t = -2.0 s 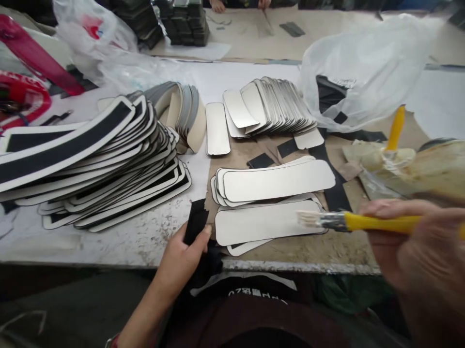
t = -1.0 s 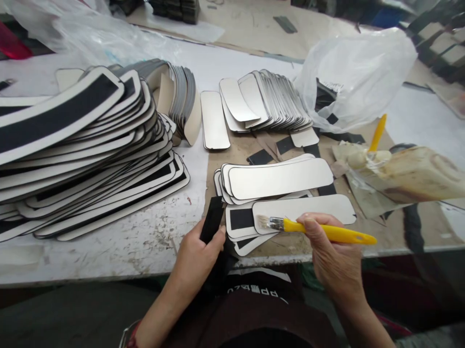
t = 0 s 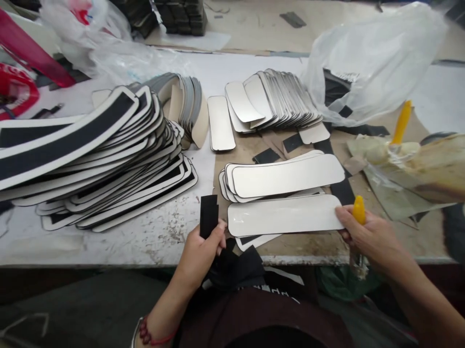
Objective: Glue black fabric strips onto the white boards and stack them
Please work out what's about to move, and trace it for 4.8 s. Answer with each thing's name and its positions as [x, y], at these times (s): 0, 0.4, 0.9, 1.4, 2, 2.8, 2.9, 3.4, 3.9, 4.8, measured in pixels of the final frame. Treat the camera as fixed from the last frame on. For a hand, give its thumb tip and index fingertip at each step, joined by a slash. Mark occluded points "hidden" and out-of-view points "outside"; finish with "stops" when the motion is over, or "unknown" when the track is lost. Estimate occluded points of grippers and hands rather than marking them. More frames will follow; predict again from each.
yellow-handled glue brush: [358, 237] [403, 231] [279, 223] [376, 222] [403, 225] [321, 233] [311, 234] [269, 243] [355, 244] [292, 287]
bundle of black fabric strips: [209, 222] [210, 222] [213, 221] [211, 224] [214, 225] [194, 228] [193, 233] [209, 245] [228, 265] [237, 283]
white rounded board: [285, 215] [277, 217] [276, 218] [271, 220] [275, 219] [277, 214] stops
black fabric strip: hidden hidden hidden hidden hidden hidden hidden [235, 227] [302, 230] [262, 278]
left hand: [225, 222]/[225, 228] [226, 224]/[223, 237] [226, 224]/[223, 241] [228, 225]/[222, 247] [229, 226]/[222, 249] [207, 227]/[209, 241] [204, 235]/[212, 248] [227, 250]/[236, 266] [243, 272]/[247, 287] [258, 288]/[253, 303]
right hand: [335, 210]/[337, 221] [370, 209]/[361, 215] [287, 212]/[270, 216] [370, 211]/[360, 216] [400, 209]/[380, 215] unknown

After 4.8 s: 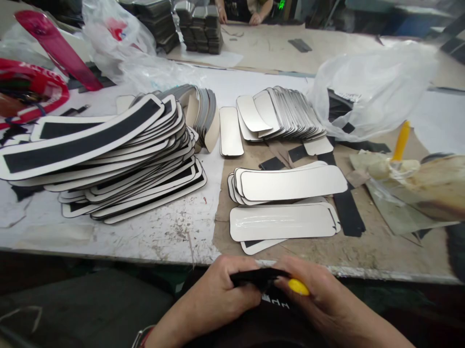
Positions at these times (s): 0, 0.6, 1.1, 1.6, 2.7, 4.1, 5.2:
yellow-handled glue brush: [296, 287] [259, 221] [251, 218] [248, 219] [330, 211] [357, 248] [349, 250]
bundle of black fabric strips: [243, 278] [216, 218] [218, 216] [220, 215] [217, 218] [208, 225] [209, 222]
white rounded board: [282, 222] [282, 222] [282, 222] [282, 222] [274, 220] [281, 231] [277, 232]
black fabric strip: [267, 276] [270, 231] [268, 227] [271, 230] [270, 223] [281, 231] [274, 233]
left hand: [264, 285]/[259, 298] [233, 222]/[230, 228] [234, 220]/[230, 229] [237, 219]/[228, 229] [237, 224]/[224, 239] [226, 226]/[223, 235] [231, 223]/[227, 229]
right hand: [278, 281]/[269, 284] [251, 224]/[256, 228] [247, 222]/[253, 225] [246, 223]/[251, 225] [321, 213]/[324, 220] [328, 226]/[343, 244] [333, 223]/[336, 239]

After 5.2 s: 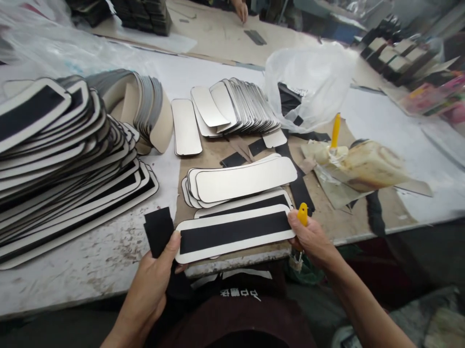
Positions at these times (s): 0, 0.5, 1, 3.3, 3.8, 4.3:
yellow-handled glue brush: [300, 235] [302, 234] [301, 232] [302, 196] [307, 196] [351, 179]
bundle of black fabric strips: [159, 237] [163, 235] [161, 239] hidden hidden [138, 213]
white rounded board: [235, 233] [237, 232] [245, 232] [235, 224] [252, 211] [241, 219]
black fabric strip: [235, 233] [237, 233] [247, 232] [235, 225] [252, 211] [241, 219]
left hand: [186, 233]/[185, 240] [191, 234]/[186, 229] [185, 234]/[187, 234] unknown
right hand: [287, 212]/[291, 226] [290, 211]/[291, 227] [282, 219]/[286, 226] [285, 192]/[291, 206] [298, 189]/[298, 200] [403, 140]/[333, 166]

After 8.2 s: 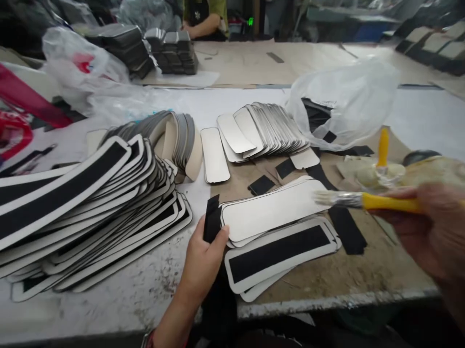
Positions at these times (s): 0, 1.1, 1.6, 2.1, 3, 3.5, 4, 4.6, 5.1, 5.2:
yellow-handled glue brush: outside [347, 208] [366, 208] outside hidden outside [298, 276] [301, 322] [305, 276] [312, 258]
bundle of black fabric strips: [212, 224] [213, 225] [214, 224] [214, 226] hidden hidden hidden [247, 279] [271, 298] [266, 299]
black fabric strip: hidden hidden hidden hidden hidden hidden [250, 260] [268, 267] [284, 250] [296, 246]

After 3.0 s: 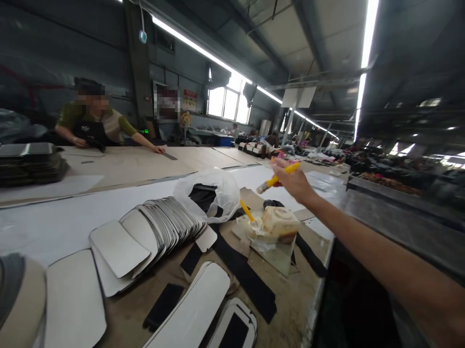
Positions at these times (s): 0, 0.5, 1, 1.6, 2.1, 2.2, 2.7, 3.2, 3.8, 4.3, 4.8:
yellow-handled glue brush: [278, 177] [235, 270] outside outside outside outside outside outside outside outside outside
right hand: [269, 176]/[270, 179] [207, 263]/[204, 280] outside outside outside outside outside outside outside outside outside

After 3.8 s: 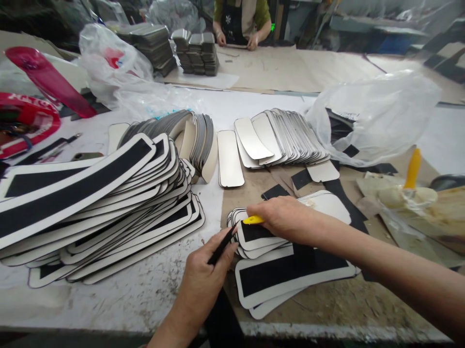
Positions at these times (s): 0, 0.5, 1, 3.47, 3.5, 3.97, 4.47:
yellow-handled glue brush: [256, 220] [253, 220] [272, 223] [380, 201] [380, 201] [401, 217] [448, 246]
bundle of black fabric strips: [222, 248] [230, 249] [238, 253] [232, 252] [232, 253] [236, 250] [194, 236]
white rounded board: [295, 217] [295, 217] [295, 217] [283, 219] [282, 219] [292, 219] [315, 212]
black fabric strip: [298, 244] [300, 247] [289, 239] [288, 218] [287, 219] [296, 220] [318, 216]
left hand: [236, 244]/[235, 229] [237, 248]/[242, 229] [235, 252]/[246, 234] [233, 253]/[243, 234] [232, 253]/[243, 234] [236, 252]/[245, 234] [221, 242]/[220, 226]
right hand: [258, 218]/[251, 219] [256, 218]/[250, 219] [275, 226]/[277, 223] [353, 195]/[353, 203] [352, 196]/[353, 204] [354, 198]/[368, 211] [405, 202]/[410, 212]

